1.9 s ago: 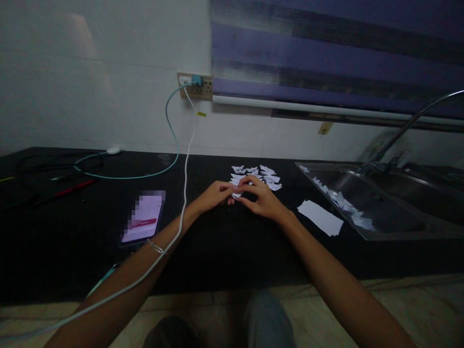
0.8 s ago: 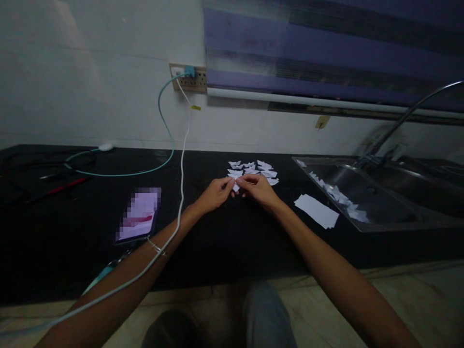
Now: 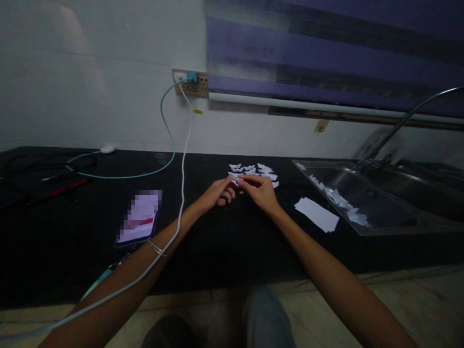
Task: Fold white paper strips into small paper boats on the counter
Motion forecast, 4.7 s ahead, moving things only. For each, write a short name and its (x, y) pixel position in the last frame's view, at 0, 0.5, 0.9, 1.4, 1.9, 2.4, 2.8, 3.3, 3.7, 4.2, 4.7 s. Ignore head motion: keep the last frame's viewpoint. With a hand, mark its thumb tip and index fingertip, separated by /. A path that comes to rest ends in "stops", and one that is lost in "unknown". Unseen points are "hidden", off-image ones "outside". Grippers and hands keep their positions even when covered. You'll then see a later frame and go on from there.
small white folded paper boat: (236, 181) (237, 188) (236, 185) (237, 183) (237, 182) (236, 187) (234, 192) (237, 196) (235, 189) (233, 188) (231, 188)
left hand: (233, 174)/(237, 190) (241, 188)/(237, 196) (236, 183)/(237, 181) (235, 184)/(236, 181) (238, 183)/(232, 198) (238, 183)/(231, 201) (237, 191)/(234, 201) (237, 198)/(239, 205) (232, 191)/(234, 197) (237, 178)/(233, 202) (238, 189)/(234, 204)
right hand: (239, 181)/(236, 179) (238, 186)/(237, 183) (238, 185)/(237, 180) (240, 183)/(240, 180) (243, 180)/(240, 174) (238, 184)/(238, 188) (235, 186)/(234, 187) (234, 190)/(234, 190) (235, 187)/(237, 184) (236, 190)/(235, 193) (237, 186)/(237, 192)

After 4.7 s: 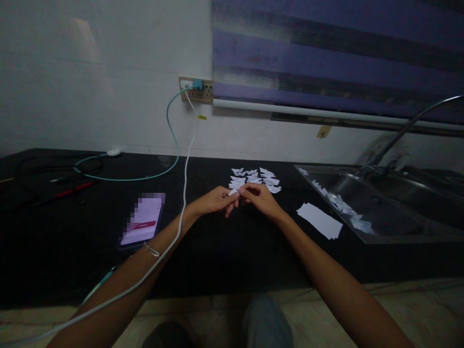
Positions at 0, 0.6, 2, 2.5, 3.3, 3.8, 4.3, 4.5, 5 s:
left hand: (241, 194)/(236, 208) (238, 194)/(232, 209) (230, 181)/(227, 191) (231, 183)/(228, 192) (234, 183)/(228, 189) (235, 187)/(233, 199) (234, 191)/(232, 202) (234, 189)/(232, 201) (239, 191)/(236, 202)

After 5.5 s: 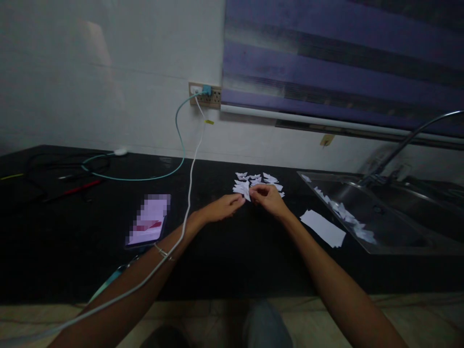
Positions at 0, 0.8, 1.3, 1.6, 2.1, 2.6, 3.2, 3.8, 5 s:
small white folded paper boat: (246, 192) (228, 174) stops
white paper strip: (323, 228) (323, 228) (323, 228) (324, 226) (325, 227) (254, 206) (235, 189) (238, 189) (238, 196)
left hand: (247, 200)/(241, 209) (248, 210)/(238, 216) (249, 210)/(238, 217) (249, 209)/(239, 216) (249, 209)/(239, 216) (235, 183)/(245, 202) (239, 181)/(238, 195) (237, 181)/(238, 192) (238, 186)/(235, 200)
right hand: (250, 193)/(249, 195) (232, 168)/(228, 169) (314, 229)/(312, 215) (323, 224)/(317, 225) (321, 219)/(321, 226) (255, 193)/(254, 196) (244, 184)/(243, 192) (239, 191)/(241, 198) (240, 196)/(244, 204)

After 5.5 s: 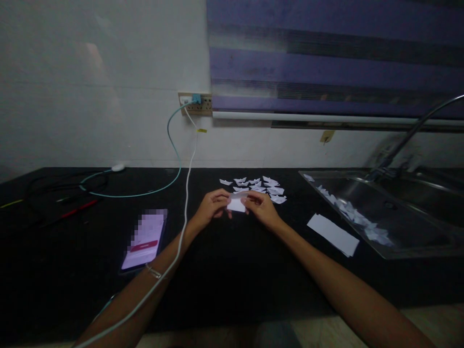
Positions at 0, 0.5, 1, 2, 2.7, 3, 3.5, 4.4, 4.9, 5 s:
left hand: (233, 201)/(232, 200) (233, 203)/(231, 201) (239, 201)/(237, 214) (237, 203)/(232, 216) (238, 204)/(232, 216) (236, 204)/(232, 218) (238, 207)/(233, 218) (239, 205)/(236, 217) stops
right hand: (242, 200)/(237, 197) (242, 201)/(237, 197) (244, 201)/(237, 202) (238, 206)/(240, 206) (237, 216)/(233, 201) (238, 219)/(232, 202) (240, 213)/(233, 203) (241, 202)/(240, 202) (239, 206)/(239, 198) (239, 205)/(239, 199)

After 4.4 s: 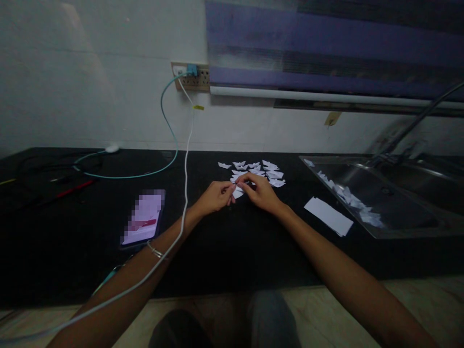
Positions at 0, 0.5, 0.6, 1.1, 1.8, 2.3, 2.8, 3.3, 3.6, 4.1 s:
left hand: (238, 187)/(235, 199) (236, 186)/(232, 198) (237, 185)/(234, 195) (235, 179)/(233, 193) (240, 186)/(234, 199) (235, 185)/(233, 197) (237, 187)/(231, 203) (234, 187)/(229, 202) (233, 186)/(228, 198) (234, 185)/(230, 190)
right hand: (240, 183)/(239, 184) (238, 188)/(238, 180) (238, 187)/(238, 181) (235, 189)/(234, 182) (240, 182)/(239, 180) (241, 192)/(233, 192) (241, 195)/(231, 198) (235, 193)/(237, 194) (234, 191)/(236, 192) (232, 189)/(227, 184)

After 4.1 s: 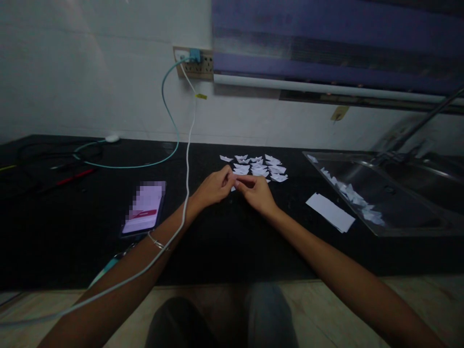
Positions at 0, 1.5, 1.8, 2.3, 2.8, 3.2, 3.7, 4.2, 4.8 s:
white paper strip: (234, 186) (236, 172) (233, 174) (233, 176) (235, 176) (233, 174) (230, 171) (233, 170) (235, 175)
left hand: (236, 178)/(231, 183) (235, 171)/(232, 184) (239, 179)/(233, 190) (238, 178)/(232, 195) (237, 180)/(233, 192) (237, 178)/(233, 191) (234, 178)/(230, 189) (234, 168)/(231, 187) (234, 173)/(235, 178)
right hand: (234, 182)/(228, 177) (243, 175)/(239, 168) (240, 180)/(234, 172) (239, 181)/(235, 173) (241, 182)/(237, 174) (242, 181)/(236, 179) (239, 187)/(228, 181) (241, 173)/(246, 165) (241, 175)/(241, 177)

